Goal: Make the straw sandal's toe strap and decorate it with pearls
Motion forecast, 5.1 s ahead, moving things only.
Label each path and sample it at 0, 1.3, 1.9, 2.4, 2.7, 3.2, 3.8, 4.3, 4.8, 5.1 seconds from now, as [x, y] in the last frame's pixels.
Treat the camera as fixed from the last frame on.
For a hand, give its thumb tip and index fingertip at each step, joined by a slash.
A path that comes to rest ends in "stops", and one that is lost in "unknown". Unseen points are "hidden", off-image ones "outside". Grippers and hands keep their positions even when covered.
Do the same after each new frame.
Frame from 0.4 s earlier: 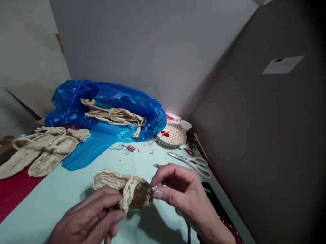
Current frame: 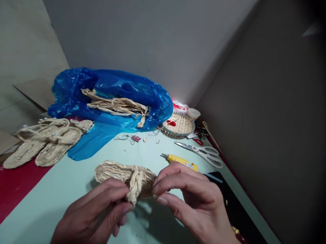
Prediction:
small straw sandal with braided strap: [127, 180] [123, 185] [122, 186] [132, 189] [136, 181] [144, 196] [142, 210] [136, 203] [135, 198] [137, 207]
small white pearl: [155, 196] hidden hidden [139, 188] [132, 176] [144, 180] [136, 211] [135, 194] [136, 185] [135, 192]
left hand: [126, 200]/[132, 199] [131, 200]/[135, 205] [135, 202]/[134, 208] [137, 196]/[134, 194] [134, 183]/[130, 182] [130, 180]/[128, 173] [154, 206]/[144, 192] [145, 198]/[137, 185] [130, 184]/[136, 177] [133, 186]/[135, 191]
right hand: [154, 194]/[152, 199] [156, 200]/[141, 200] [151, 194]/[143, 198] [158, 173]/[157, 170] [150, 179]/[151, 162] [157, 172]/[152, 159] [154, 175]/[150, 162] [141, 205]/[138, 192] [143, 195]/[139, 191] [143, 198]/[138, 196]

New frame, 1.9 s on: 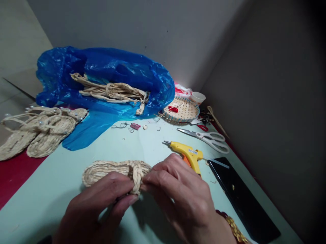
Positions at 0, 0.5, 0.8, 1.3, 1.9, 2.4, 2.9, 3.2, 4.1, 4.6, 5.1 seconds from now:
small straw sandal with braided strap: [120, 175] [131, 178] [134, 170] [145, 185] [142, 199] [135, 193] [133, 188] [136, 197] [136, 196] [134, 197] [131, 200]
small white pearl: hidden [138, 176] [129, 164] [144, 168] [136, 200] [133, 183] [135, 174] [133, 181] [133, 180] [139, 188] [139, 186]
left hand: [136, 190]/[135, 196] [136, 185]/[134, 182] [131, 172]/[128, 171] [127, 168]/[126, 161] [155, 195]/[145, 180] [145, 187]/[137, 173] [127, 173]/[134, 165] [130, 175]/[134, 180] [135, 179]/[140, 173] [139, 189]/[141, 189] [137, 187]/[139, 191]
right hand: [151, 183]/[142, 187] [158, 160]/[158, 157] [150, 167]/[151, 149] [158, 159]/[152, 146] [154, 162]/[149, 149] [140, 196]/[136, 181] [142, 185]/[138, 180] [142, 187]/[137, 186] [144, 185]/[132, 177] [143, 189]/[133, 189] [151, 198]/[138, 197]

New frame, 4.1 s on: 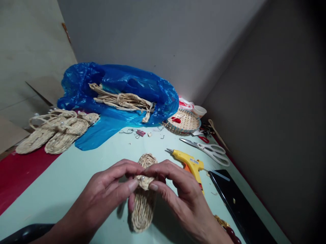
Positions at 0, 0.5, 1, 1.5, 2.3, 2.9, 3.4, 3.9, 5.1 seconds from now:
small straw sandal with braided strap: [144, 193] [141, 194] [138, 198] [141, 197] [139, 197] [143, 179] [149, 176] [151, 177] [142, 179]
small white pearl: [141, 178] [146, 186] [146, 185] [145, 184] [144, 172] [144, 166] hidden hidden [147, 169]
left hand: [143, 178]/[147, 174] [146, 188]/[147, 188] [143, 187]/[145, 192] [144, 182]/[143, 185] [142, 178]/[142, 186] [127, 157]/[127, 156] [132, 172]/[134, 184] [138, 167]/[137, 171] [141, 174]/[142, 181]
right hand: [150, 184]/[141, 175] [150, 187]/[142, 185] [157, 196]/[145, 195] [159, 183]/[148, 178] [151, 172]/[147, 166] [163, 161]/[158, 155] [165, 159]/[161, 153] [165, 158]/[162, 153] [168, 157]/[160, 153]

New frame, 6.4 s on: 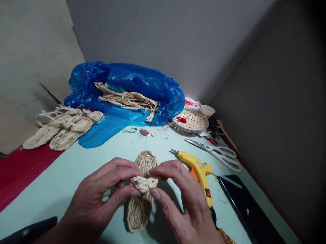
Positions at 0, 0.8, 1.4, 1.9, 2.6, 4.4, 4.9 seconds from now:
small straw sandal with braided strap: [141, 192] [138, 203] [138, 203] [138, 203] [136, 199] [136, 191] [136, 191]
small white pearl: [139, 182] hidden hidden hidden hidden [148, 175] [148, 175]
left hand: [133, 181]/[144, 181] [140, 190]/[148, 193] [141, 192]/[145, 201] [141, 192]/[142, 199] [136, 186]/[143, 191] unknown
right hand: [154, 188]/[150, 175] [156, 196]/[144, 191] [153, 198]/[150, 199] [153, 198]/[148, 202] [160, 198]/[151, 208] [182, 157]/[178, 155] [233, 100]/[233, 99]

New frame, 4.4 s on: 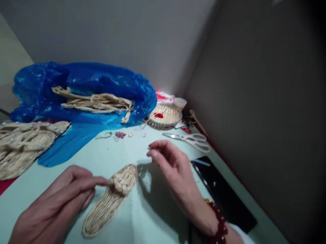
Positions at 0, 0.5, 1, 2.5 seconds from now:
right hand: [149, 156]/[147, 154] [193, 93]/[194, 93] [178, 144]/[177, 151] [147, 173]/[146, 179]

